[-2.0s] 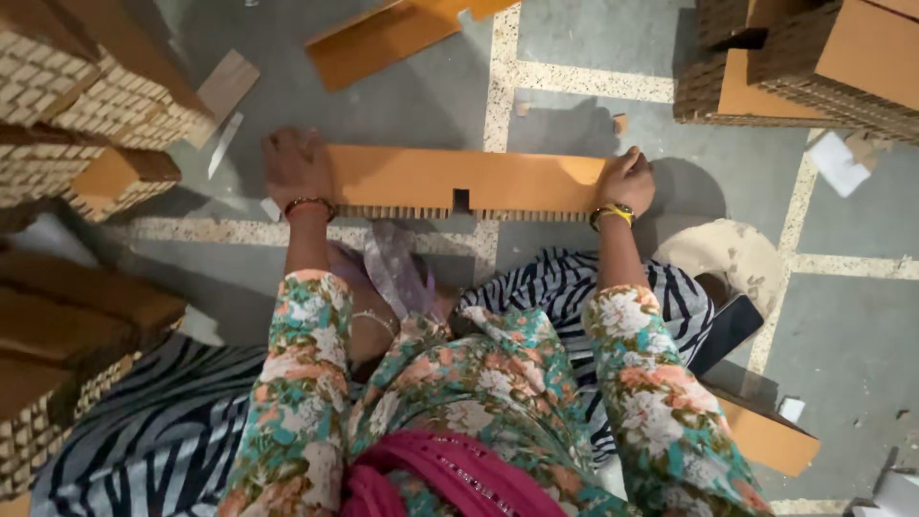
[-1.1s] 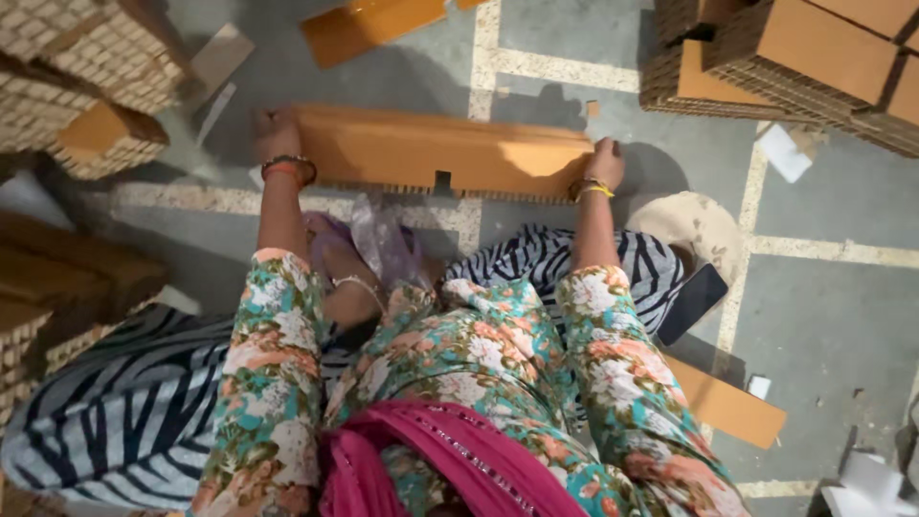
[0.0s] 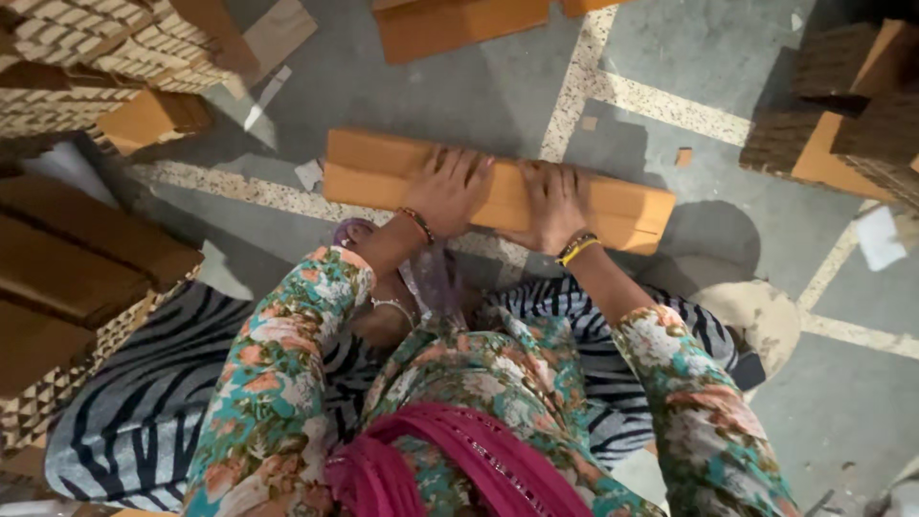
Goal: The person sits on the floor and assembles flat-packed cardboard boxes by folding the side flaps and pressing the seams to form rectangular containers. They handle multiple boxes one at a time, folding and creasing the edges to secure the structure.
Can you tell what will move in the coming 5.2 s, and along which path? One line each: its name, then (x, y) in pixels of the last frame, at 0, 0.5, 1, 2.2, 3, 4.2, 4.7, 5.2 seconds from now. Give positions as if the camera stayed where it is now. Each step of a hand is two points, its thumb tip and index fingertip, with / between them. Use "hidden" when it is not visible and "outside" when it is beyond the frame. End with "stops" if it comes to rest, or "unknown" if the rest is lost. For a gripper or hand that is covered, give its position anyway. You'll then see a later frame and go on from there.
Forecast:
folded orange cardboard piece: (495, 191) (506, 183) (493, 193) (504, 188) (492, 188) (469, 177) (483, 163) (490, 172)
left hand: (470, 208)/(486, 158) (488, 201)/(498, 147) (403, 215)/(397, 138) (503, 219)/(524, 153) (468, 219)/(473, 148) (387, 192)/(378, 118) (468, 193)/(485, 128) (484, 204)/(493, 141)
right hand: (501, 234)/(524, 159) (511, 230)/(539, 154) (578, 244)/(606, 182) (512, 224)/(539, 155) (521, 228)/(545, 165) (528, 228)/(561, 156) (462, 196)/(492, 126) (477, 205)/(506, 139)

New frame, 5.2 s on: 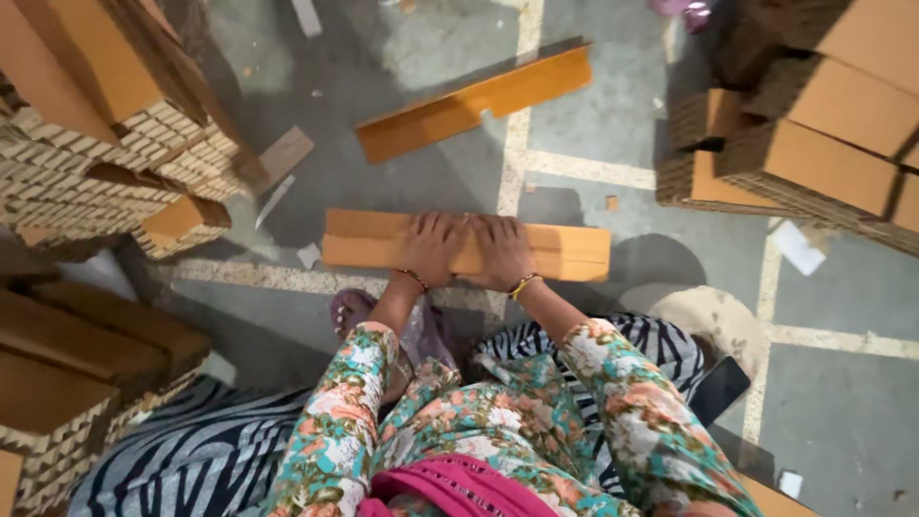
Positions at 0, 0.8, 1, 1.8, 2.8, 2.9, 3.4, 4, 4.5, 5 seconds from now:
folded orange cardboard piece: (465, 246) (454, 236) (452, 238) (471, 233) (443, 242) (442, 239) (441, 229) (444, 246) (447, 246) (442, 221)
left hand: (465, 274)/(464, 220) (366, 260)/(357, 198) (366, 265)/(357, 202) (471, 261)/(467, 200) (372, 274)/(357, 210) (372, 273)/(358, 209) (372, 258)/(356, 196) (420, 261)/(425, 216) (427, 260)/(426, 218) (303, 179)/(303, 188)
right hand: (458, 276)/(473, 217) (528, 272)/(540, 214) (526, 273)/(539, 213) (471, 261)/(486, 201) (510, 273)/(522, 213) (507, 273)/(520, 214) (505, 263)/(517, 204) (451, 279)/(464, 214) (436, 276)/(445, 214) (561, 207)/(560, 206)

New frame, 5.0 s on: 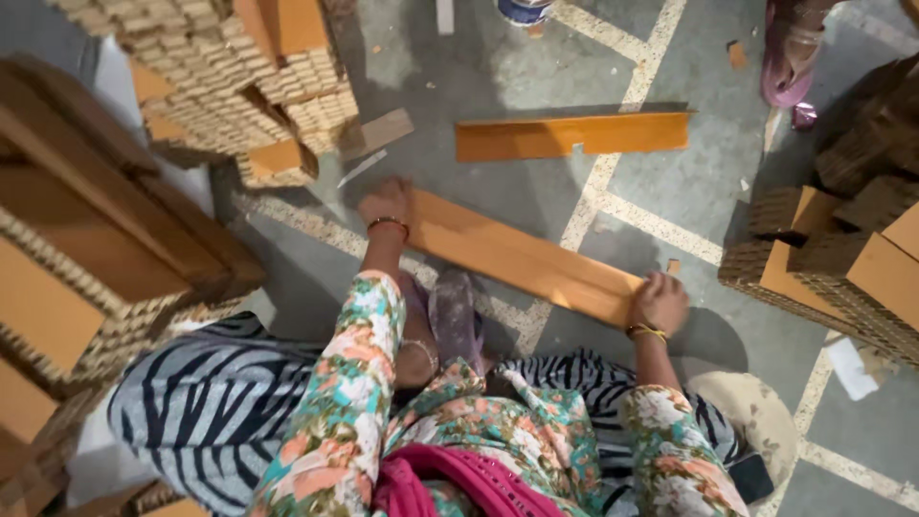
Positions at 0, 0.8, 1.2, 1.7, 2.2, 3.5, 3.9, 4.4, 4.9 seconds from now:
folded orange cardboard piece: (523, 257) (521, 277) (525, 271) stops
left hand: (409, 180)/(403, 188) (402, 191)/(393, 203) (386, 196)/(384, 194) (388, 191)/(390, 191) (391, 192)/(392, 194) (386, 191)/(389, 191) (391, 190)/(391, 190) stops
right hand: (644, 278)/(642, 277) (688, 302)/(669, 308) (693, 297)/(688, 299) (691, 293)/(675, 302) stops

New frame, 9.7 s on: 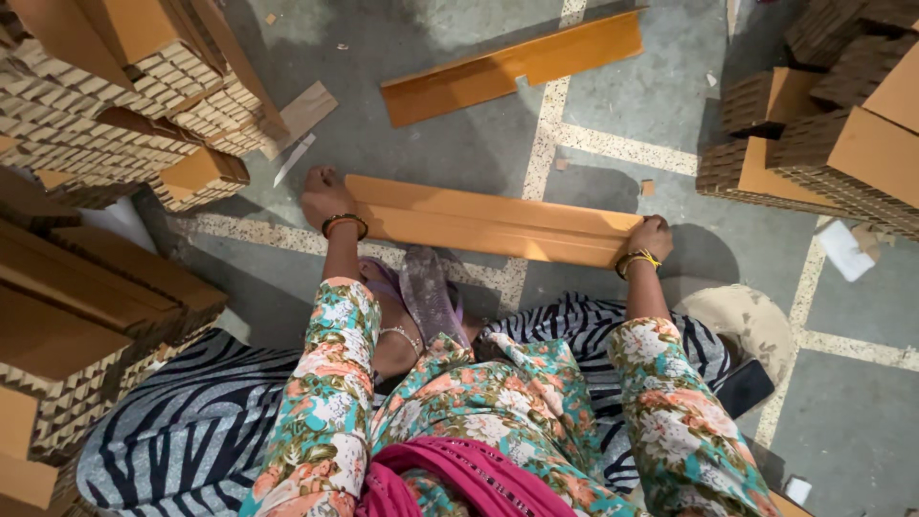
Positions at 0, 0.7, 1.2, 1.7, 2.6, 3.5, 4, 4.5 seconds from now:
left hand: (329, 171)/(329, 170) (330, 171)/(331, 170) (329, 172)/(332, 172) (328, 172)/(330, 169) (300, 183)/(306, 177) (472, 239)/(492, 182) unknown
right hand: (657, 212)/(646, 215) (657, 213)/(646, 214) (655, 211)/(645, 214) (656, 209)/(651, 214) (667, 201)/(653, 203) (552, 305)/(548, 270) (553, 314)/(549, 284) (544, 301)/(536, 290)

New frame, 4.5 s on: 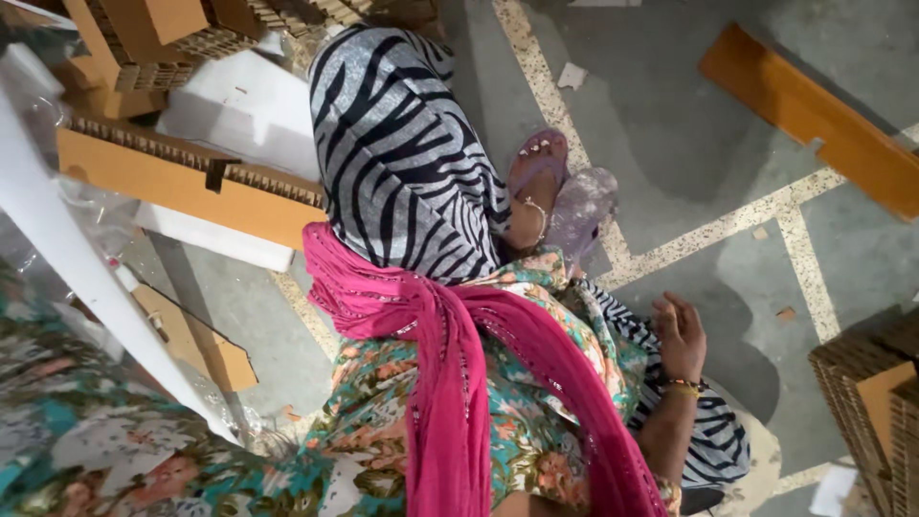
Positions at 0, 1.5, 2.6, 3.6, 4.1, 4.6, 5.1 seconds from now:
folded orange cardboard piece: hidden outside (841, 5) outside stops
left hand: (150, 13)/outside (220, 32)/(206, 16) (639, 212)/(643, 159) (580, 273)/(588, 272) (609, 277)/(615, 276) (648, 286)/(649, 285) (625, 280)/(630, 269)
right hand: (668, 310)/(667, 296) (639, 285)/(658, 265) (708, 199)/(710, 172) (808, 301)/(815, 297) unknown

